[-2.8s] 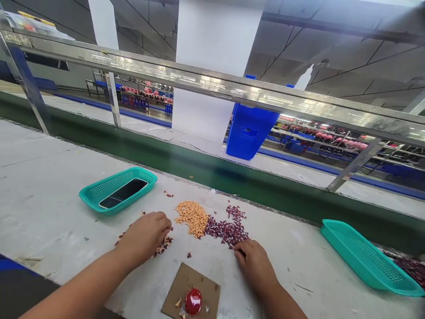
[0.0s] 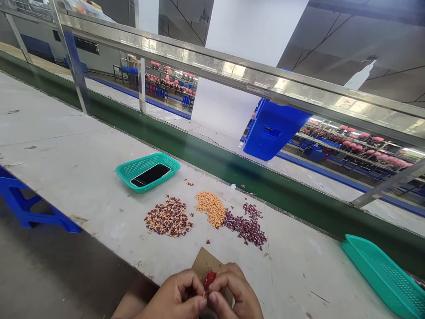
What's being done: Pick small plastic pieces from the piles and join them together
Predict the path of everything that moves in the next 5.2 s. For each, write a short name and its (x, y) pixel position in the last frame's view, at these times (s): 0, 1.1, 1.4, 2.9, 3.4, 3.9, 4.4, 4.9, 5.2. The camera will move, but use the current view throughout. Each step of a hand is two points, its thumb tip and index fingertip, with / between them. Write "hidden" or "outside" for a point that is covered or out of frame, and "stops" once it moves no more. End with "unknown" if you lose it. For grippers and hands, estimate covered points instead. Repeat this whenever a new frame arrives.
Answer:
small orange plastic piece: (205, 296) (207, 308) hidden hidden hidden hidden hidden hidden hidden
small orange plastic piece: hidden hidden hidden hidden hidden outside (205, 294) (206, 293) (208, 292)
left hand: (208, 301)/(200, 303) (203, 314)/outside (187, 243)/(185, 251) (226, 245)/(229, 247) (197, 317)/outside outside (209, 300)/(202, 295) (213, 297)/(203, 297) (213, 298)/(205, 298)
right hand: (210, 295)/(210, 299) (211, 315)/(210, 318) (234, 265)/(232, 264) (231, 270)/(234, 272) unknown

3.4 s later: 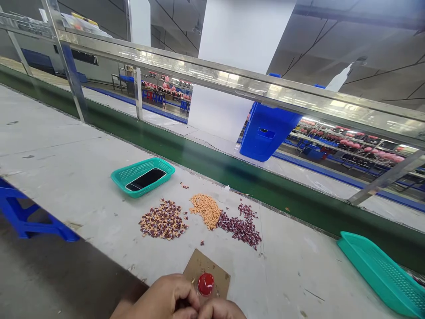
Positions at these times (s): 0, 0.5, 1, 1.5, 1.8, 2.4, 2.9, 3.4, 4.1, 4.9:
small orange plastic piece: hidden outside (196, 295) (197, 293) (198, 292) (196, 281) hidden hidden hidden hidden
small purple plastic piece: hidden hidden (209, 290) (201, 294) (202, 295) hidden hidden hidden hidden hidden
left hand: (188, 318)/outside outside (199, 300)/(194, 296) (202, 296)/(194, 298) (201, 296)/(195, 298) (192, 280)/(190, 286) (185, 225)/(185, 232) (204, 227)/(208, 230) (202, 225)/(205, 230) (209, 281)/(219, 290)

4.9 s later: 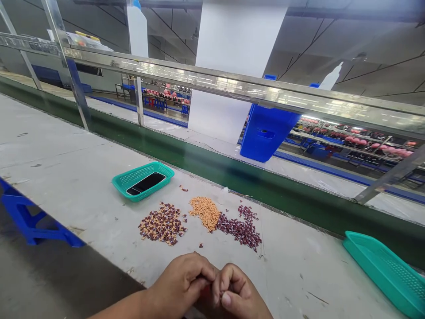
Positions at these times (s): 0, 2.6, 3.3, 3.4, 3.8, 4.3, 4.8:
left hand: (206, 284)/(216, 292) (196, 301)/(198, 287) (192, 304)/(199, 293) (195, 305)/(201, 295) (174, 234)/(179, 240) (208, 231)/(208, 232) (210, 231)/(212, 234)

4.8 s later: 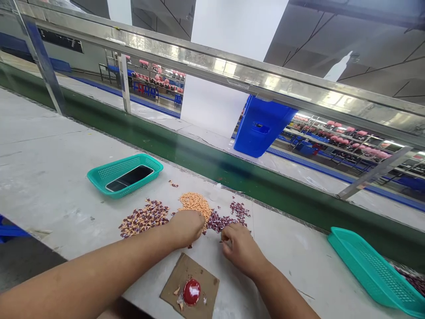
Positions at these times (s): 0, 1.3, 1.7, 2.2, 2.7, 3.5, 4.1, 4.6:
small orange plastic piece: hidden (193, 282) (181, 288) (185, 300) (184, 299) hidden hidden hidden
small purple plastic piece: hidden (203, 279) (197, 291) (190, 296) (190, 297) hidden hidden hidden
left hand: (200, 230)/(202, 233) (192, 289)/(194, 292) (183, 292)/(182, 299) (186, 304)/(187, 312) (185, 302)/(184, 311) (181, 290)/(184, 299) (186, 227)/(187, 233) (188, 219)/(192, 223)
right hand: (228, 244)/(223, 245) (210, 285)/(203, 288) (206, 293)/(195, 299) (196, 297)/(193, 301) (197, 298)/(192, 302) (196, 290)/(192, 285) (233, 241)/(228, 246) (207, 236)/(204, 237)

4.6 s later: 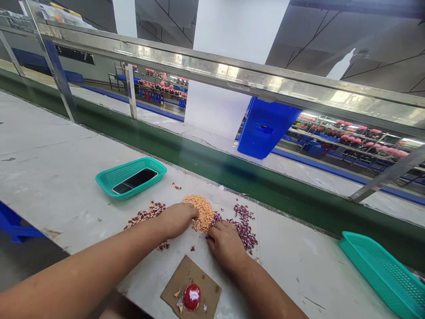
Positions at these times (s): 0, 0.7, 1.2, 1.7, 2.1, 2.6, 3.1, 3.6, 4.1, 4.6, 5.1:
small purple plastic piece: hidden hidden hidden (209, 302) (201, 297) (188, 312) (185, 315) hidden hidden hidden hidden
left hand: (191, 221)/(195, 225) (198, 237)/(201, 236) (202, 270)/(213, 276) outside outside/(179, 318) outside outside outside (158, 231)/(158, 240) (198, 234)/(202, 232) (205, 235)/(209, 235)
right hand: (210, 239)/(207, 240) (213, 237)/(211, 242) (215, 278)/(213, 282) (208, 305)/(207, 309) (205, 300)/(201, 303) (190, 315)/outside outside outside (225, 240)/(219, 239) (223, 239)/(219, 242) (224, 231)/(222, 234)

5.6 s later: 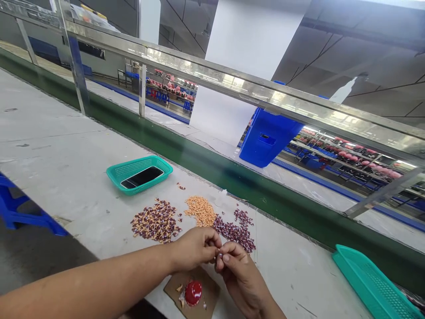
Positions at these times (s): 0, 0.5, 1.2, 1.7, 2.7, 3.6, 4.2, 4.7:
small purple plastic piece: (220, 254) (212, 272) (200, 299) (192, 309) outside hidden hidden hidden
small orange plastic piece: hidden hidden outside (183, 313) outside hidden hidden hidden
left hand: (217, 252)/(221, 255) outside outside outside/(181, 318) outside unknown
right hand: (222, 257)/(222, 254) outside (209, 297)/(201, 301) (195, 309)/(194, 314) outside (222, 236)/(216, 236) (216, 237)/(213, 239) (221, 244)/(218, 246)

